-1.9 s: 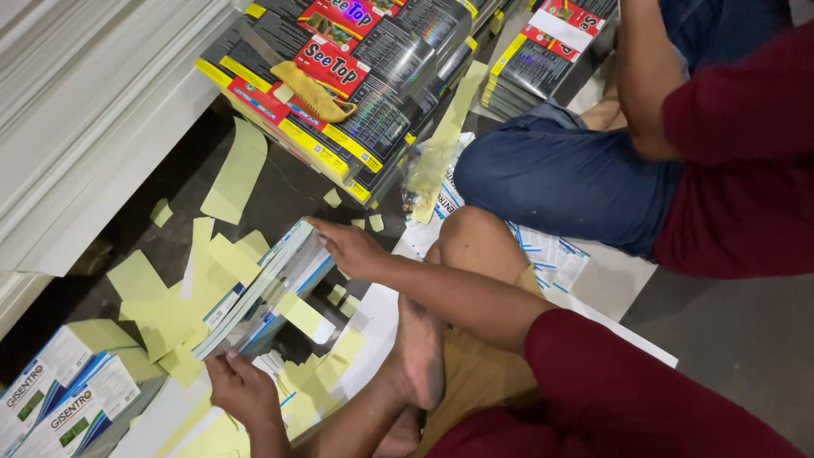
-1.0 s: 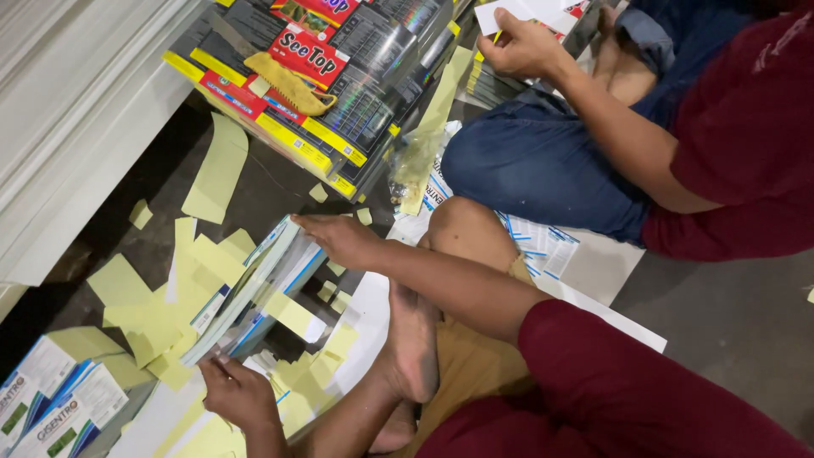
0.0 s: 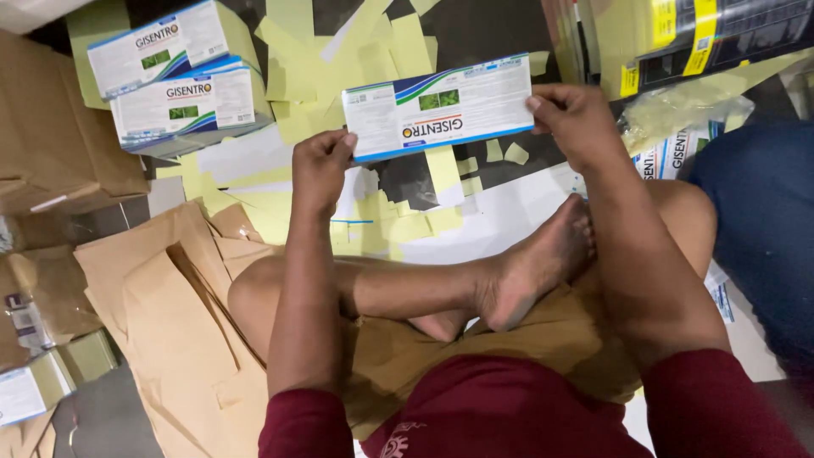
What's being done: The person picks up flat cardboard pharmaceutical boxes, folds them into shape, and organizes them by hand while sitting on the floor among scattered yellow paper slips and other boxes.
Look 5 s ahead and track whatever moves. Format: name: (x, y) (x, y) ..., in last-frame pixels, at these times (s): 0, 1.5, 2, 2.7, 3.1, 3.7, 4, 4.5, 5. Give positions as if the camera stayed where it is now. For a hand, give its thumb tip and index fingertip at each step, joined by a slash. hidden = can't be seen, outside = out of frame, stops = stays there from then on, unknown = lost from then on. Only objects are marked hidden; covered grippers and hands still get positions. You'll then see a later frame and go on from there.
stack of Gisentro printed labels: (438, 107) (435, 107) (436, 108) (436, 108) (443, 110) (450, 101) (458, 95) (456, 97) (451, 93)
yellow and white paper strip: (443, 170) (443, 170) (443, 170) (443, 170) (443, 170) (443, 170) (449, 152) (428, 46) (428, 88)
left hand: (352, 134)/(356, 134) (364, 134)/(348, 121) (399, 164)/(407, 53) (419, 161)/(427, 50) (434, 147)/(438, 79) (412, 146)/(412, 80) (411, 148)/(407, 79) (409, 149)/(409, 80) (402, 149)/(409, 94)
right hand: (530, 101)/(523, 94) (530, 101)/(529, 86) (508, 150)/(470, 43) (518, 141)/(476, 44) (517, 141)/(465, 48) (446, 38)/outside (429, 45)/(444, 3) (427, 24)/(449, 32) (448, 112)/(437, 100)

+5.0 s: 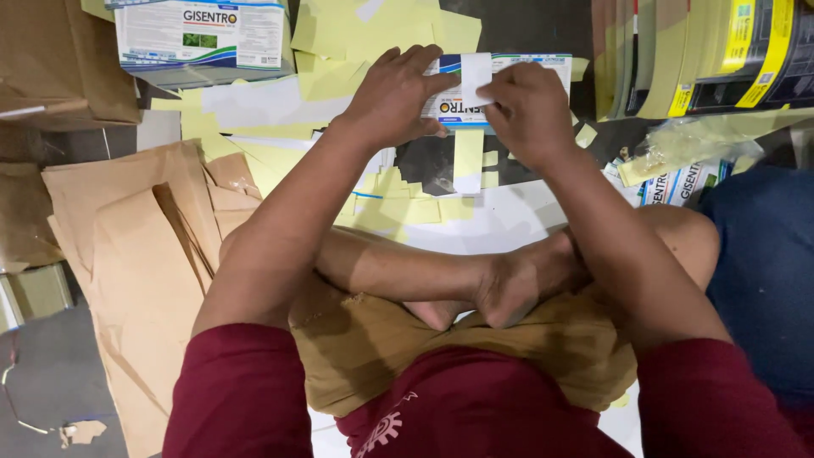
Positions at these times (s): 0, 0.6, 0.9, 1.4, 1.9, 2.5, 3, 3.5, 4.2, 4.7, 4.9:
yellow and white paper strip: (476, 79) (475, 82) (469, 79) (475, 79) (475, 87) (478, 87) (477, 87) (473, 96) stops
long yellow paper strip: hidden hidden hidden hidden hidden hidden hidden hidden hidden (209, 124) (372, 95)
left hand: (435, 138)/(455, 82) (437, 134)/(454, 75) (431, 131)/(454, 68) (450, 125)/(459, 105) (452, 127)/(458, 110) (451, 125)/(461, 88) (451, 130)/(464, 106) (409, 139)/(412, 130) (306, 166)/(302, 158) (243, 138)/(238, 143) (395, 183)/(400, 172)
right hand: (492, 108)/(484, 92) (479, 115)/(477, 109) (477, 129)/(472, 105) (475, 151)/(477, 109) (482, 115)/(491, 106) (477, 79)/(485, 76) (470, 74)/(490, 18) (509, 65)/(542, 11) (522, 142)/(519, 123) (534, 153)/(536, 136) (463, 180)/(455, 172)

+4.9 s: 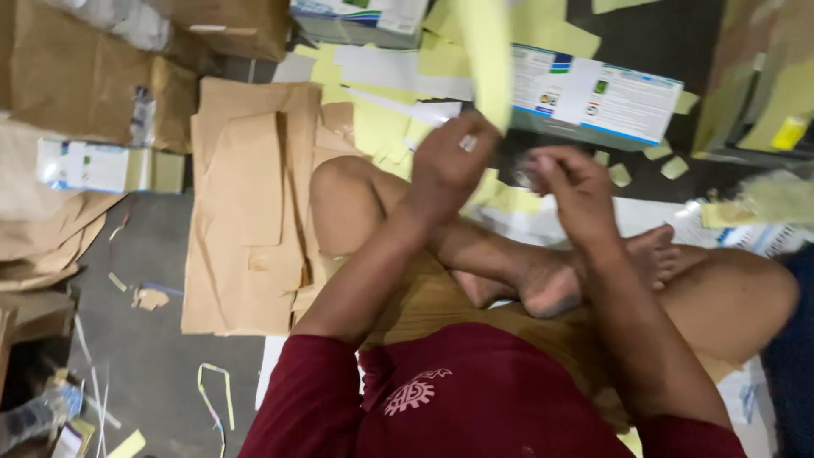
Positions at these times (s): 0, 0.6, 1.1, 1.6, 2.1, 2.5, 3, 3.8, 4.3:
long yellow paper strip: (487, 57) (613, 91) (750, 63) (709, 84) (624, 90) (626, 96) (613, 99) (582, 82) (595, 102)
left hand: (483, 145)/(492, 134) (527, 165)/(527, 167) (543, 163)/(546, 163) (552, 168)/(555, 167) (550, 168)/(554, 161) (547, 163)/(552, 154) (545, 165)/(540, 161) (544, 133)/(539, 149) (544, 146)/(535, 170)
right hand: (543, 161)/(537, 153) (548, 155)/(549, 155) (572, 162)/(603, 130) (554, 170)/(583, 136) (558, 161)/(581, 147) (557, 160)/(584, 144) (557, 159)/(581, 140) (563, 157)/(565, 152) (653, 144)/(663, 123)

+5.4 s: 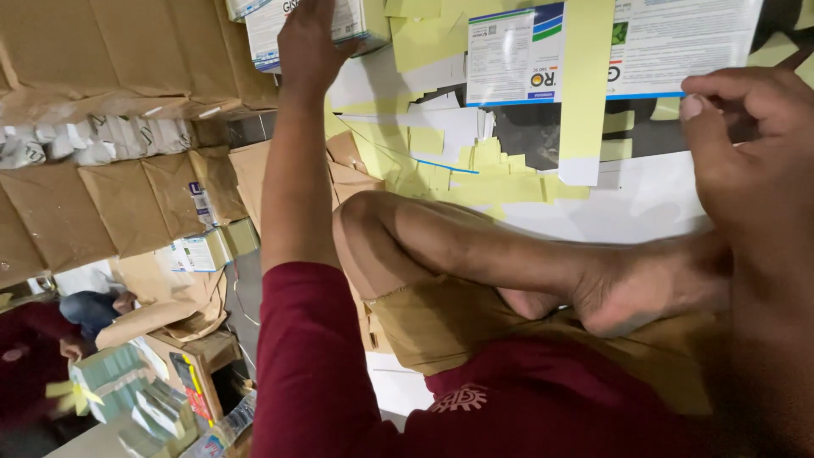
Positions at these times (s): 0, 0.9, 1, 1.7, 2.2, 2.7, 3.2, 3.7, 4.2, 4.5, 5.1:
stack of Gisentro printed labels: hidden hidden (297, 8) (307, 11) (310, 11) outside (295, 3) (292, 24) (305, 14) stops
left hand: (359, 44)/outside (349, 40)/(331, 8) (350, 40)/(332, 7) (354, 42)/(334, 15) (351, 41)/(335, 15) (322, 19)/outside (312, 31)/outside (303, 18)/(296, 24) (309, 25)/outside (305, 25)/outside (304, 25)/(296, 0)
right hand: (691, 106)/(690, 96) (710, 115)/(709, 115) (711, 117)/(709, 116) (706, 116)/(704, 116) (697, 120)/(695, 114) (598, 161)/(602, 125) (374, 19)/outside (402, 18)/outside (347, 42)/(315, 23) outside outside/(355, 10)

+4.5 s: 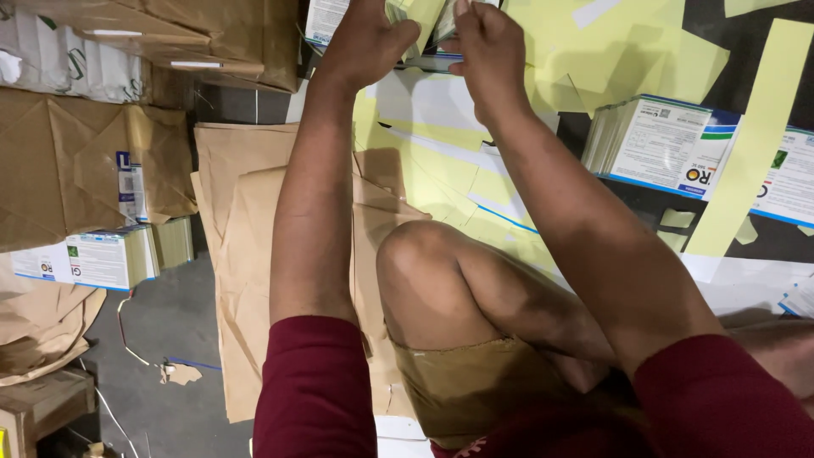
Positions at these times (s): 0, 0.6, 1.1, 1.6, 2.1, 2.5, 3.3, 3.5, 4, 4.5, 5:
left hand: (410, 29)/outside (412, 31)/(408, 1) (414, 16)/(401, 17) unknown
right hand: (459, 12)/(461, 14) (464, 7)/(472, 33) (475, 49)/(495, 20) (487, 9)/(482, 5) (447, 18)/outside (439, 35)/outside (447, 56)/(439, 6) (447, 53)/(446, 7) (444, 59)/(441, 10) (449, 51)/(470, 1) (456, 67)/(447, 5)

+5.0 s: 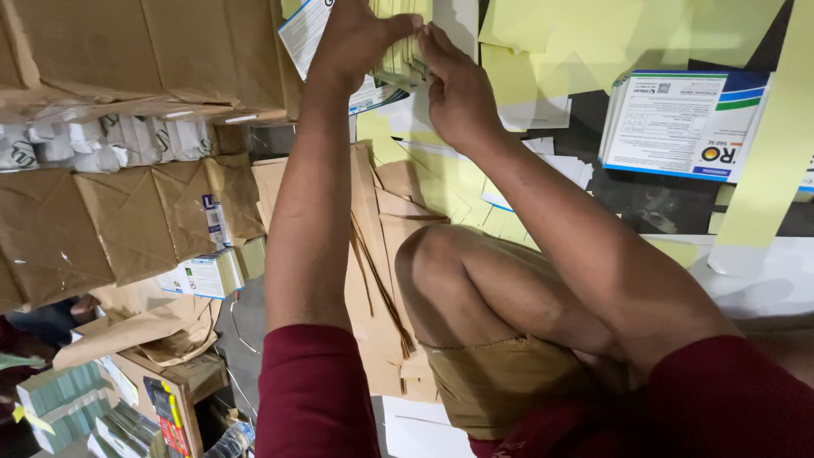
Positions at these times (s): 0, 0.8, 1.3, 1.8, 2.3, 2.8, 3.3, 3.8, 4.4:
stack of Gisentro printed labels: (397, 41) (400, 44) (392, 41) (388, 31) (379, 48) (464, 165) (514, 210) (542, 221) (621, 279)
left hand: (414, 23)/outside (410, 22)/outside (412, 24)/outside (366, 14)/(383, 31) (275, 90)/(326, 87) outside/(292, 13) outside (374, 136)/(445, 152) (497, 282)/(504, 237)
right hand: (439, 80)/(418, 26) (441, 80)/(427, 25) (421, 10)/(427, 0) (414, 24)/(413, 11) (439, 38)/(437, 25) (539, 177)/(538, 151) (591, 217)/(587, 197) (658, 235)/(653, 197) (795, 308)/(767, 263)

